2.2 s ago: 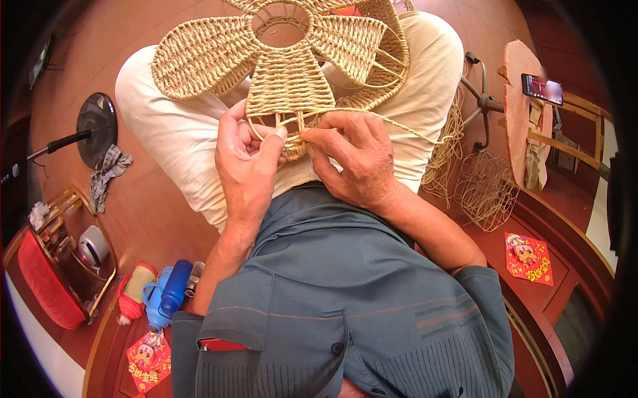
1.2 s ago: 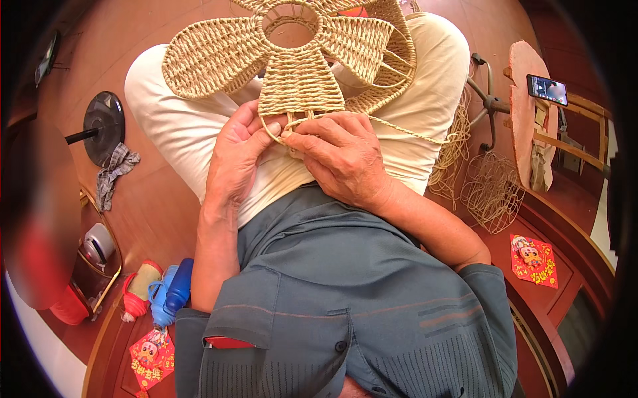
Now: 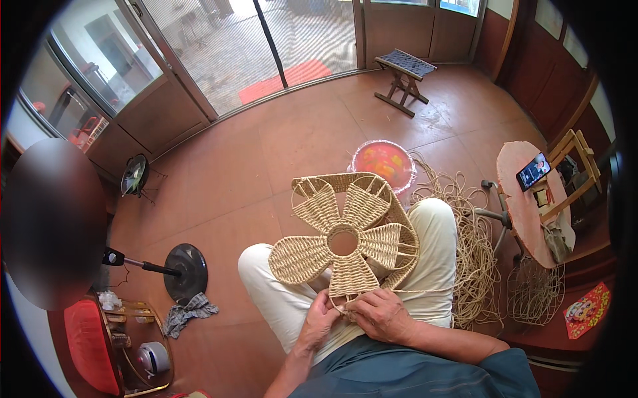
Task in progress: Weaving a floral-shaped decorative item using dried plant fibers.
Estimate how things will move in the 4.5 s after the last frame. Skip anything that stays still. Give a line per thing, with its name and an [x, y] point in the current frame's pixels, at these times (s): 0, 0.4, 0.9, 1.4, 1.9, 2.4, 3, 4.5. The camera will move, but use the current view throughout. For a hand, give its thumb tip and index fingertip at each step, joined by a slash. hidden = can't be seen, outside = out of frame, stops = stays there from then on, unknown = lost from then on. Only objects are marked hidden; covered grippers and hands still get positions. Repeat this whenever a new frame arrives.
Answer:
long twisted fiber cord: [419, 292] [420, 290] [420, 296] [263, 330] [330, 313] [260, 311] [332, 308] [342, 310]
left hand: [345, 307]/[342, 290] [333, 309]/[337, 302] [323, 310]/[323, 306] [184, 333]/[187, 334] [309, 312]/[307, 299] [194, 317]/[191, 313] [321, 316]/[323, 307] [336, 322]/[339, 315]

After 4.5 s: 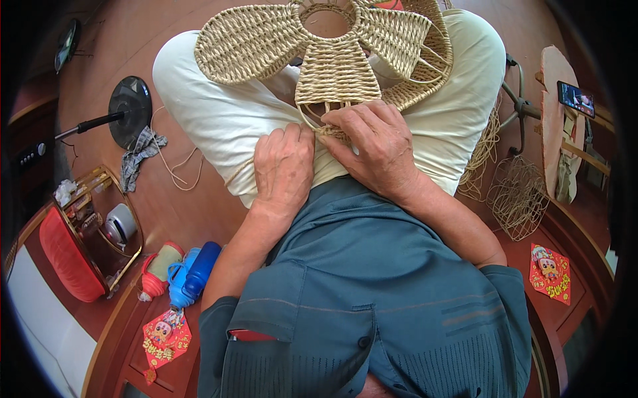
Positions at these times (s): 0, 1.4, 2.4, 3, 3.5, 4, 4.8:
flower-shaped woven basket frame: [330, 47] [327, 48] [311, 49] [326, 48] [317, 44] [295, 45] [327, 46]
long twisted fiber cord: [313, 127] [215, 146] [245, 120] [261, 144] [250, 113] [207, 141] [311, 132]
left hand: [304, 144]/[309, 135] [315, 109]/[311, 103] [296, 110]/[288, 84] [266, 136]/[271, 116] [287, 113]/[289, 91] [130, 166]/[141, 140] [289, 133]/[289, 115]
right hand: [328, 137]/[331, 120] [325, 126]/[328, 121] [312, 140]/[322, 134] [321, 138]/[321, 132] [306, 141]/[320, 130] [291, 130]/[304, 129] [320, 122]/[328, 124]

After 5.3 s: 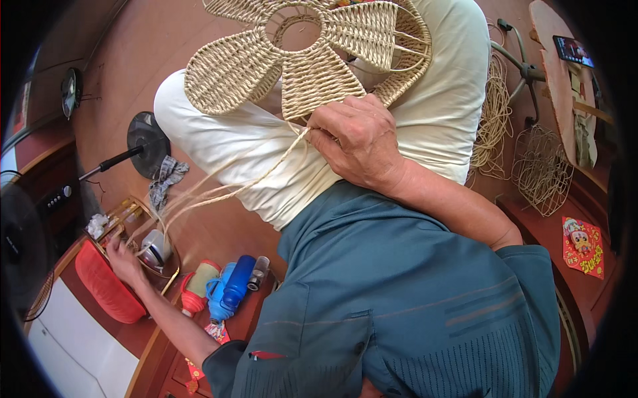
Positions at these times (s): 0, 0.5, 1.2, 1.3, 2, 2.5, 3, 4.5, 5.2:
flower-shaped woven basket frame: [300, 58] [296, 58] [311, 55] [305, 56] [306, 57] [308, 56] [306, 57] [287, 62] [287, 60]
long twisted fiber cord: [229, 191] [224, 201] [275, 165] [274, 165] [273, 151] [275, 152] [278, 149] [308, 148] [304, 145]
left hand: [118, 241]/[114, 237] [102, 287]/[99, 295] [147, 177]/[143, 159] [146, 191]/[135, 174] [316, 141]/[317, 130] [324, 146]/[318, 130] [322, 146]/[315, 130] [347, 130]/[346, 121] [345, 131]/[346, 119]
right hand: [313, 134]/[321, 132] [313, 132]/[318, 130] [321, 129]/[332, 129] [316, 128]/[325, 125] [323, 120]/[334, 116] [333, 126]/[319, 94] [335, 128]/[326, 83] [359, 115]/[370, 51] [354, 109]/[367, 41]

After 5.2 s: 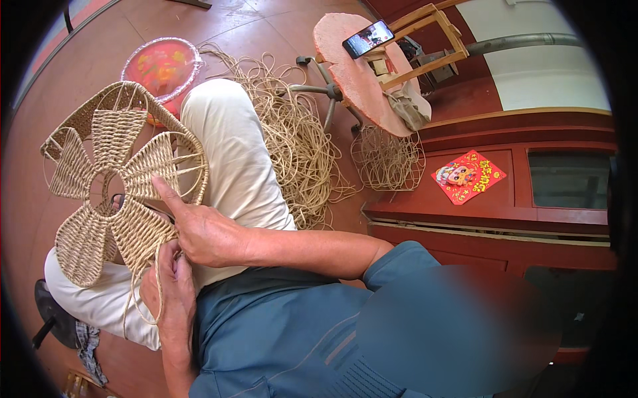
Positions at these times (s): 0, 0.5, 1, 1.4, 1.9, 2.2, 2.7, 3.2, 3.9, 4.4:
flower-shaped woven basket frame: [115, 219] [114, 218] [125, 208] [125, 210] [123, 214] [119, 211] [114, 217] [122, 214] [121, 216] [121, 208]
long twisted fiber cord: [158, 284] [139, 268] [173, 274] [170, 271] [166, 271] [154, 260] [237, 200] [293, 184] [262, 162] [293, 184]
left hand: [182, 256]/[178, 245] [184, 254]/[177, 244] [190, 254]/[183, 240] [191, 252]/[181, 245] [192, 253]/[180, 244] [183, 252]/[178, 249] [186, 245]/[183, 247] [195, 240]/[190, 244] [180, 252]/[173, 250] [174, 252]/[171, 252]
right hand: [179, 234]/[162, 171] [184, 232]/[171, 177] [191, 222]/[178, 183] [203, 235]/[189, 212] [195, 240]/[201, 221] [182, 252]/[192, 235] [284, 143]/[292, 128] [394, 116]/[396, 116] [347, 114]/[346, 108] [416, 113]/[415, 102]

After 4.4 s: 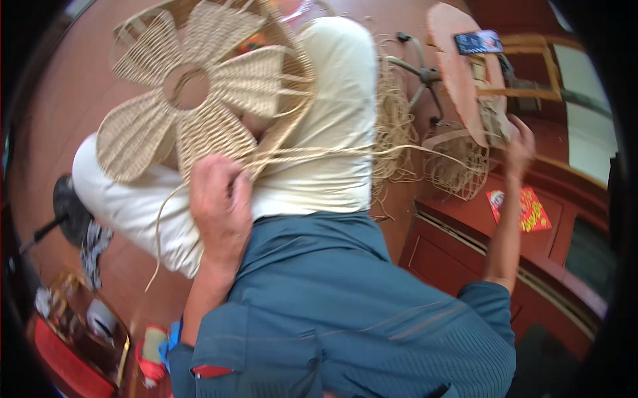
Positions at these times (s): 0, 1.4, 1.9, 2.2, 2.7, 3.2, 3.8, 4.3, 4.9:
flower-shaped woven basket frame: [192, 114] [180, 124] [177, 125] [178, 125] [175, 125] [176, 126] [179, 124] [193, 117] [196, 117]
long twisted fiber cord: [369, 150] [308, 157] [305, 156] [309, 153] [307, 152] [306, 154] [308, 154] [326, 157] [197, 205]
left hand: [237, 176]/[234, 175] [225, 174]/[223, 170] [222, 167]/[221, 162] [179, 185]/[175, 177] [216, 178]/[210, 158] [217, 179]/[211, 159] [206, 183]/[193, 162] [196, 189]/[192, 175] [177, 210]/[178, 188]
right hand: [506, 130]/[508, 119] [272, 193]/[259, 173] [251, 197]/[238, 168] [243, 198]/[237, 176] [241, 196]/[242, 181] [240, 196]/[243, 176] [240, 197]/[245, 178] [229, 201]/[226, 189] [223, 205]/[215, 188]

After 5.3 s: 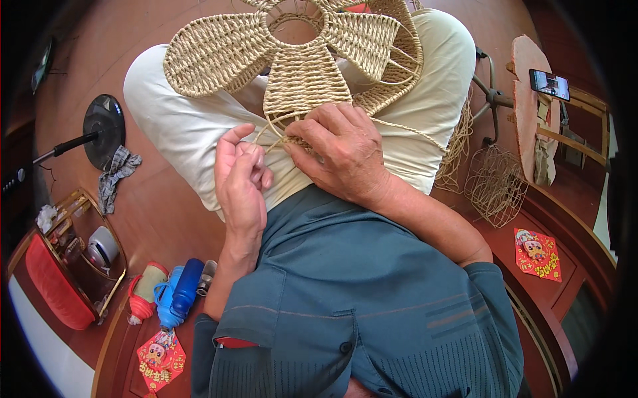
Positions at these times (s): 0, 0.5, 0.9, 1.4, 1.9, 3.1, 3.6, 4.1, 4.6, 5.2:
flower-shaped woven basket frame: [298, 51] [295, 50] [275, 53] [274, 49] [297, 49] [287, 59] [292, 50] [294, 53] stops
long twisted fiber cord: [265, 141] [266, 148] [242, 147] [199, 152] [165, 180] [146, 199] [189, 148] [163, 141] [215, 137] [222, 142]
left hand: [255, 146]/[253, 125] [250, 160]/[249, 135] [219, 158]/[218, 133] [143, 177]/[152, 158] [83, 241]/[83, 234] [59, 280]/[63, 286] [246, 153]/[243, 123] [77, 156]/[77, 142] [229, 160]/[234, 148] [268, 128]/[261, 93]
right hand: [294, 145]/[296, 134] [293, 143]/[295, 135] [262, 157]/[282, 140] [263, 138]/[279, 135] [275, 138]/[287, 130] [274, 142]/[280, 138] [281, 133]/[285, 129] [283, 137]/[283, 134] [285, 138]/[288, 137] [290, 144]/[296, 138]

